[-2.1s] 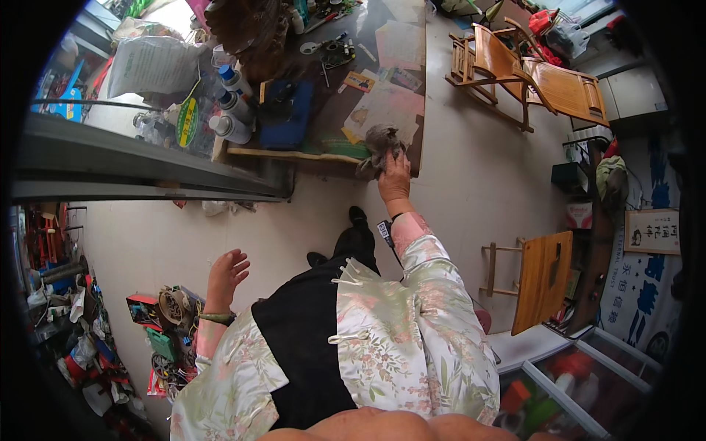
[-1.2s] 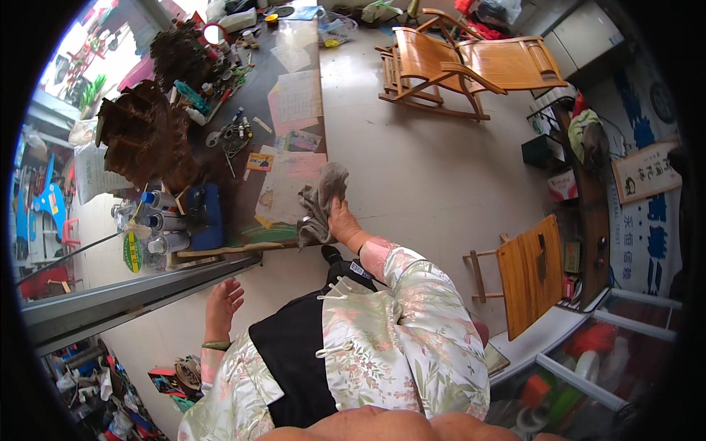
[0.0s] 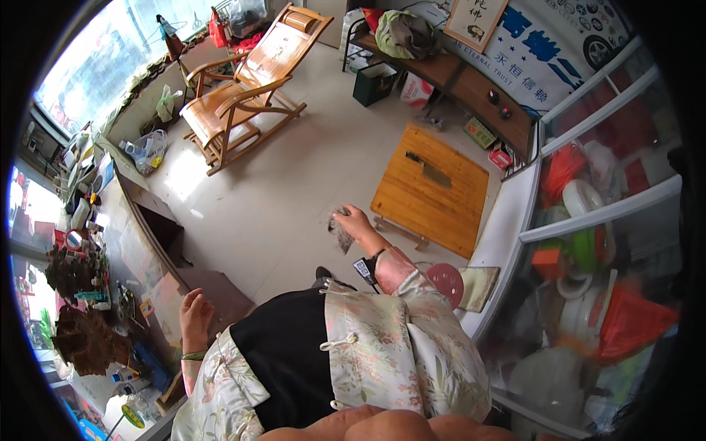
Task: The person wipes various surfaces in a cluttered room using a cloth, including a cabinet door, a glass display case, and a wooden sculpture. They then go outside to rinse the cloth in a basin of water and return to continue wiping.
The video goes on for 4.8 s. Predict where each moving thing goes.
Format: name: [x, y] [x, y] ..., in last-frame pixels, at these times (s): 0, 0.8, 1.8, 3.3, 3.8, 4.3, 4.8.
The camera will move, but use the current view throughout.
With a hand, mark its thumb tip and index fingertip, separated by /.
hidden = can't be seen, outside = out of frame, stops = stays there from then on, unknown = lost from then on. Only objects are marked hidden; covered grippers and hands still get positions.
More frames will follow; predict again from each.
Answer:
grey-brown cloth: [340, 228] [326, 145] [253, 93] [133, 186] [130, 218] [180, 308] [162, 271]
left hand: [200, 295]/[201, 290] [230, 179]/[232, 182] [241, 86]/[252, 90] [176, 268]/[181, 272] [213, 278]/[213, 299] [213, 273]/[214, 283] [233, 220]/[239, 226]
right hand: [333, 212]/[336, 207] [339, 145]/[322, 134] [272, 93]/[272, 83] [136, 176]/[129, 181] [140, 207]/[134, 224] [188, 288]/[194, 307] [167, 249]/[172, 267]

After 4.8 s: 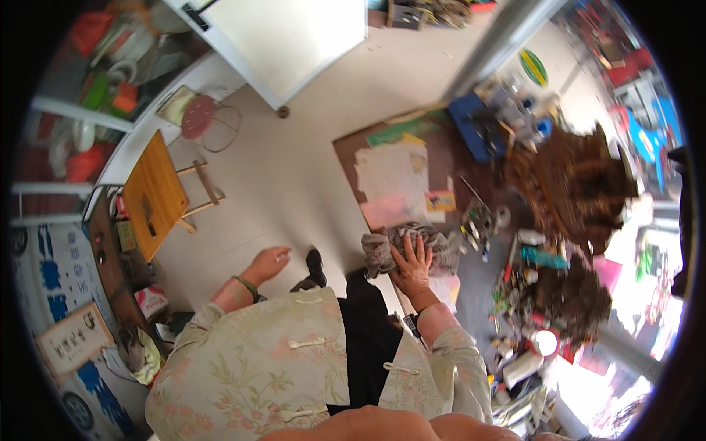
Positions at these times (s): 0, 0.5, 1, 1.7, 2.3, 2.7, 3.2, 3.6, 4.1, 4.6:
grey-brown cloth: [410, 249] [370, 141] [396, 202] [374, 172] [264, 48] outside [221, 10] [221, 2] [225, 3] outside
left hand: [287, 259]/[288, 251] [256, 281]/[255, 272] [242, 274]/[242, 264] [193, 205]/[195, 199] [172, 115]/[174, 110] [185, 45]/[183, 38] [195, 27]/[190, 22] [192, 30]/[188, 25] [189, 32]/[185, 26] [186, 36]/[183, 29]
right hand: [392, 272]/[392, 247] [351, 152]/[354, 127] [383, 231]/[372, 223] [368, 181]/[363, 169] [271, 42]/[274, 35] outside [223, 7]/[224, 1] [222, 7]/[223, 0] [229, 5]/outside outside

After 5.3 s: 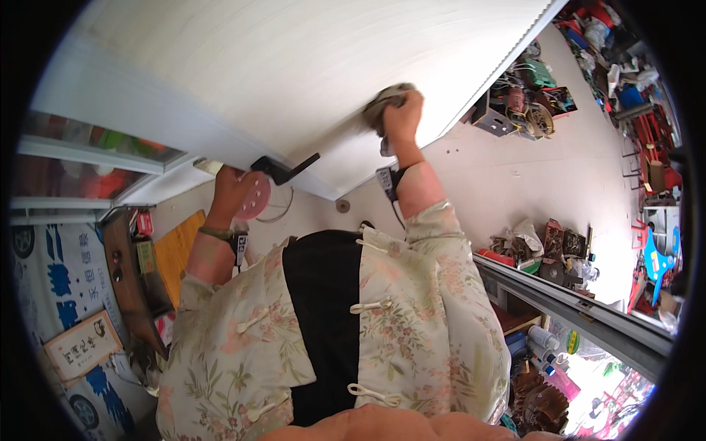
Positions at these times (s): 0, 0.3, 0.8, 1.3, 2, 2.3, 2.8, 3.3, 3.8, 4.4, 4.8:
grey-brown cloth: [385, 107] [334, 131] [329, 126] [331, 132] [302, 169] [320, 174] [302, 178] [343, 168] [307, 164] [373, 145] [280, 145]
left hand: [258, 174]/[251, 155] [260, 172]/[253, 155] [261, 166]/[253, 147] [261, 164]/[252, 144] [262, 170]/[253, 150] [261, 164]/[252, 145] [266, 167]/[259, 146] [272, 164]/[263, 142] [292, 159]/[279, 138] [298, 153]/[287, 139] [287, 142]/[289, 129]
right hand: [395, 100]/[401, 94] [341, 132]/[352, 117] [326, 137]/[344, 113] [333, 142]/[340, 124] [309, 169]/[307, 145] [331, 174]/[323, 154] [309, 175]/[300, 153] [351, 172]/[348, 147] [323, 155]/[306, 142] [390, 127]/[404, 108] [296, 165]/[282, 151]

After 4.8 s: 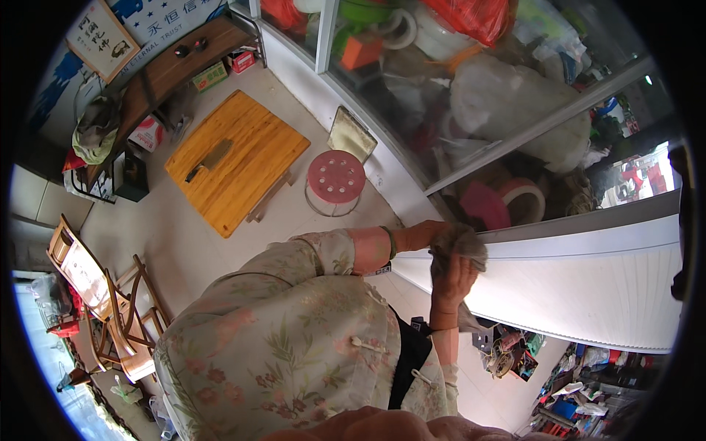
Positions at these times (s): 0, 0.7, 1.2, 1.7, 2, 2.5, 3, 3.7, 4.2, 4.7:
grey-brown cloth: [459, 247] [404, 278] [384, 273] [350, 254] [303, 254] [241, 219] [251, 204] [202, 218] [138, 238] [113, 199]
left hand: [451, 240]/[457, 233] [457, 243]/[458, 231] [402, 243]/[401, 230] [344, 269]/[342, 242] [293, 253]/[293, 237] [217, 213]/[226, 205] [225, 197]/[253, 194] [179, 229]/[188, 226] [132, 257]/[135, 254] [114, 206]/[115, 199]
right hand: [446, 265]/[458, 253] [414, 252]/[414, 237] [398, 265]/[394, 260] [366, 242]/[352, 244] [328, 242]/[315, 241] [283, 237]/[288, 231] [268, 225]/[268, 203] [204, 200]/[202, 194] [128, 217]/[131, 219] [113, 192]/[113, 189]

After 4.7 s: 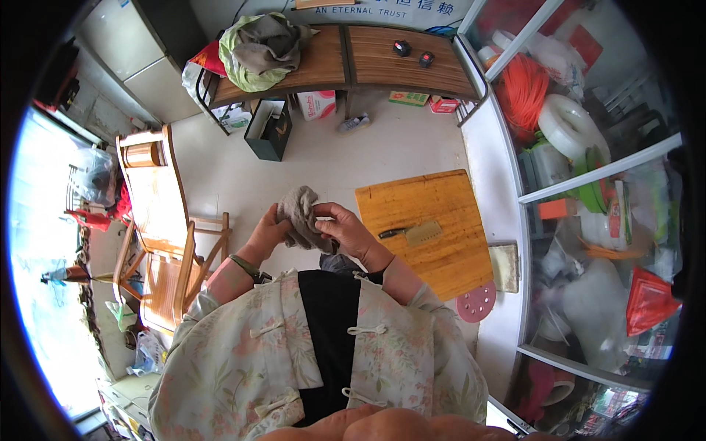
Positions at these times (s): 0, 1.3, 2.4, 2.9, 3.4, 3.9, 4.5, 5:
grey-brown cloth: [301, 218] [394, 113] [520, 32] [564, 10] [571, 7] [542, 41] [619, 112] [550, 36]
left hand: [292, 222]/[293, 207] [317, 68]/[319, 70] [365, 42]/[365, 43] [387, 29]/[387, 30] [390, 31]/[391, 33] [395, 26]/[393, 29] [394, 33]/[394, 36] [406, 32]/[406, 35]
right hand: [318, 224]/[313, 211] [407, 107]/[403, 109] [527, 33]/[533, 30] [570, 12]/[580, 10] [562, 10]/[564, 2] [537, 43]/[538, 35] [614, 109]/[627, 113] [544, 40]/[545, 31]

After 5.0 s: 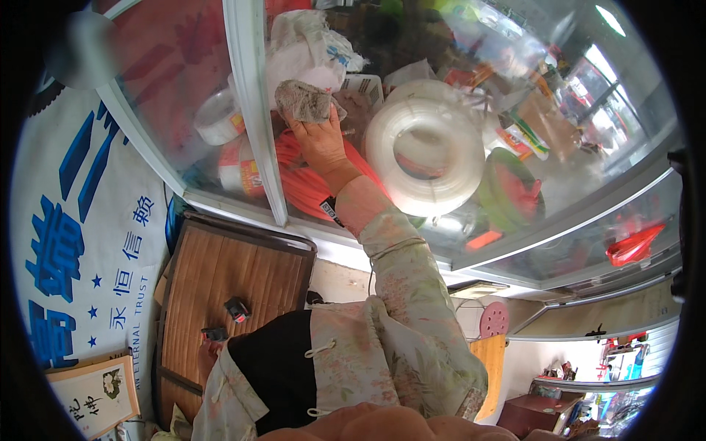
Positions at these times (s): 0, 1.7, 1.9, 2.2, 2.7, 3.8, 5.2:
grey-brown cloth: [304, 103] [281, 164] [300, 177] [414, 165] [424, 182] [514, 236] [548, 212]
right hand: [304, 128]/[289, 107] [283, 184]/[276, 170] [304, 197]/[293, 185] [405, 183]/[400, 165] [408, 196]/[418, 181] [506, 229]/[526, 231] [576, 195]/[599, 196]

